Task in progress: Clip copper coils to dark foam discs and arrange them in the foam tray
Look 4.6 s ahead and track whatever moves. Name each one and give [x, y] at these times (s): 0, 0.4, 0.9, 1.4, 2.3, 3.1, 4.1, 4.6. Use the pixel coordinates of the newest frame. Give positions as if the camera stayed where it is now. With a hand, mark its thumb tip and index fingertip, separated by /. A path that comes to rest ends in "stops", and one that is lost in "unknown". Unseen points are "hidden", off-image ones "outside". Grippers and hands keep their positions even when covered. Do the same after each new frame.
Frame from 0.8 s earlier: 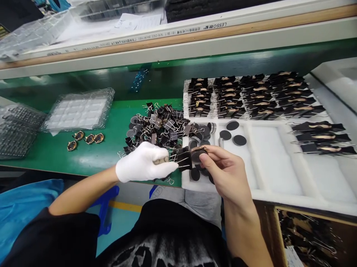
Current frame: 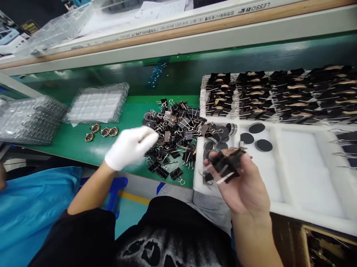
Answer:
copper ring coil: [231, 154] [219, 157] [186, 158] [203, 171] [214, 165] hidden outside outside
dark foam disc: hidden hidden [186, 162] [201, 176] [213, 168] hidden hidden hidden
black binder clip: [223, 166] [209, 174] hidden hidden [224, 175] hidden hidden outside
black binder clip: hidden [142, 139] [179, 149] [193, 160] [200, 158] [205, 153] outside outside
left hand: [154, 135]/[153, 139] [143, 135]/[142, 137] [172, 147]/[167, 148] [186, 163]/[187, 155] [195, 148]/[189, 150] [198, 139]/[205, 142] [183, 139]/[186, 140] [131, 130]/[132, 134]
right hand: [239, 152]/[229, 154] [224, 153]/[216, 159] [181, 161]/[176, 154] [194, 176]/[189, 171] [204, 166]/[200, 166] [218, 161]/[211, 150] outside unknown

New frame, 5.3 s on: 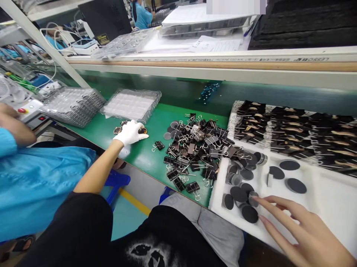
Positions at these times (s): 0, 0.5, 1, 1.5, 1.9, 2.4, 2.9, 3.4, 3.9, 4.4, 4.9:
copper ring coil: [142, 131] [149, 124] [213, 146] [243, 171] [235, 171] [233, 177] [221, 180] [224, 199] [236, 204] [255, 186] [246, 190]
dark foam disc: [249, 214] [249, 214] [251, 214] [242, 178] [232, 174] [232, 178] [220, 181] [219, 201] [228, 205] [247, 188] [234, 194]
black binder clip: [159, 145] [159, 145] [159, 145] [159, 145] [159, 145] [160, 144] [162, 142] [220, 176] [226, 183] [220, 179] [219, 188]
left hand: [148, 136]/[143, 128] [155, 125]/[153, 120] [214, 143]/[214, 139] [247, 170]/[254, 172] [241, 178]/[247, 169] [187, 139]/[182, 143] [162, 141]/[151, 150] [218, 180]/[199, 172] [220, 190]/[200, 183] [207, 178]/[191, 175] [209, 188]/[191, 178]
right hand: [262, 220]/[254, 197] [259, 218]/[254, 214] [259, 215]/[252, 213] [262, 196]/[262, 187] [245, 192]/[246, 176] [235, 177]/[234, 170] [226, 179]/[221, 172] [233, 201]/[224, 191] [245, 208]/[234, 198] [261, 190]/[257, 181] [241, 194]/[236, 172]

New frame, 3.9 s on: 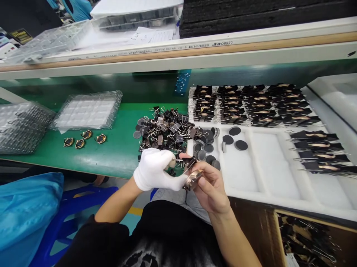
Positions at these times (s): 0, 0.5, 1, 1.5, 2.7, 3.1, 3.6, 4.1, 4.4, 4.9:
copper ring coil: [194, 178] [208, 158] [204, 162] [208, 151] [180, 163] [200, 179] [198, 178] [215, 154] [211, 157] [212, 165]
dark foam disc: [195, 181] [209, 160] [201, 168] hidden [180, 170] [200, 184] [208, 169] [216, 156] [210, 160] hidden
black binder clip: [190, 163] [185, 162] [186, 169] [211, 150] [193, 163] [211, 177] [210, 178] [228, 153] [221, 154] [224, 171]
black binder clip: hidden hidden hidden hidden [182, 152] [199, 162] [198, 164] [199, 158] stops
left hand: [184, 171]/[167, 171] [172, 165]/[157, 167] [176, 173]/[159, 170] [148, 135]/[148, 142] [174, 155]/[171, 158] [188, 171]/[177, 164] [190, 172]/[174, 168] [189, 163]/[175, 170] [191, 164]/[176, 170] [196, 144]/[196, 171]
right hand: [198, 179]/[192, 174] [211, 160]/[208, 153] [200, 168]/[192, 152] [206, 160]/[207, 145] [180, 172]/[180, 156] [194, 186]/[197, 175] [196, 185]/[196, 176] [213, 154]/[215, 151] [207, 157]/[210, 151] [211, 166]/[219, 159]

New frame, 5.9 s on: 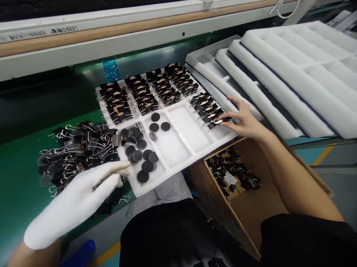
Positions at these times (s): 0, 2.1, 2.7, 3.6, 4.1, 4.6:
copper ring coil: [219, 122] hidden [199, 135] stops
black binder clip: [212, 125] hidden [196, 137] stops
copper ring coil: hidden outside [98, 187] [111, 194] [125, 193] [124, 166]
dark foam disc: hidden [146, 158] [103, 188] [116, 195] [129, 195] [128, 167]
black binder clip: hidden hidden hidden [104, 186] [124, 183] [116, 180]
left hand: [120, 177]/[130, 167] [6, 219]/outside [113, 188]/[99, 172] [86, 187]/[89, 198] [127, 195]/[105, 205] [105, 190]/[97, 208]
right hand: [222, 121]/[220, 120] [138, 156]/[143, 155] [99, 186]/[98, 175] [119, 187]/[113, 184] [129, 192]/[123, 191] [129, 162]/[126, 161]

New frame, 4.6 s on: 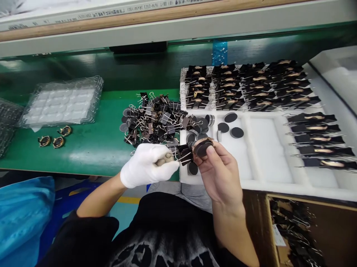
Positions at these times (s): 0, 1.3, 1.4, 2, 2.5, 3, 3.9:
copper ring coil: [202, 147] [207, 148] [202, 150] [183, 164] [184, 173] [192, 165] [193, 161]
dark foam disc: [203, 150] [203, 153] [203, 153] [183, 166] [184, 178] [192, 168] hidden
black binder clip: [185, 154] [201, 162] [197, 163] [182, 177] [185, 175] [189, 174] hidden
black binder clip: hidden hidden hidden [156, 155] [180, 159] [176, 155] [182, 158]
left hand: [174, 157]/[162, 167] [152, 161]/[151, 158] [154, 164]/[151, 156] [150, 149]/[145, 153] [173, 163]/[170, 147] [170, 151]/[168, 151] [176, 149]/[172, 151]
right hand: [208, 146]/[203, 143] [212, 147]/[201, 147] [205, 150]/[197, 150] [183, 165]/[177, 160] [180, 178]/[176, 169] [189, 171]/[186, 164] [182, 166]/[184, 161]

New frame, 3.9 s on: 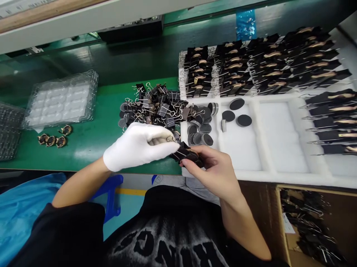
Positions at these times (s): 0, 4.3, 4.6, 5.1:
copper ring coil: [193, 154] outside stops
black binder clip: [181, 152] [340, 165] stops
copper ring coil: [66, 130] [104, 113] [135, 128] [182, 132]
dark foam disc: hidden [206, 141] [207, 135] [191, 138]
left hand: [174, 144]/[170, 146] [108, 112]/[106, 110] [133, 129]/[138, 118] [179, 138]/[192, 124]
right hand: [182, 160]/[184, 155] [211, 148]/[210, 139] [213, 139]/[206, 136] [197, 141]/[193, 129]

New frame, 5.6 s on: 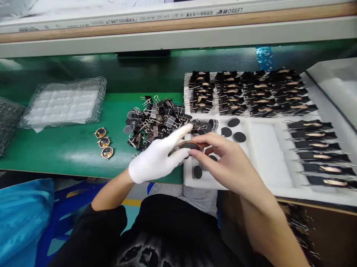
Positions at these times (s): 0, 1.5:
copper ring coil: [190, 145] [199, 169]
dark foam disc: [189, 147] [200, 172]
left hand: [186, 149]/[191, 125] [185, 161]/[175, 146]
right hand: [190, 150]/[185, 143] [198, 172]/[198, 166]

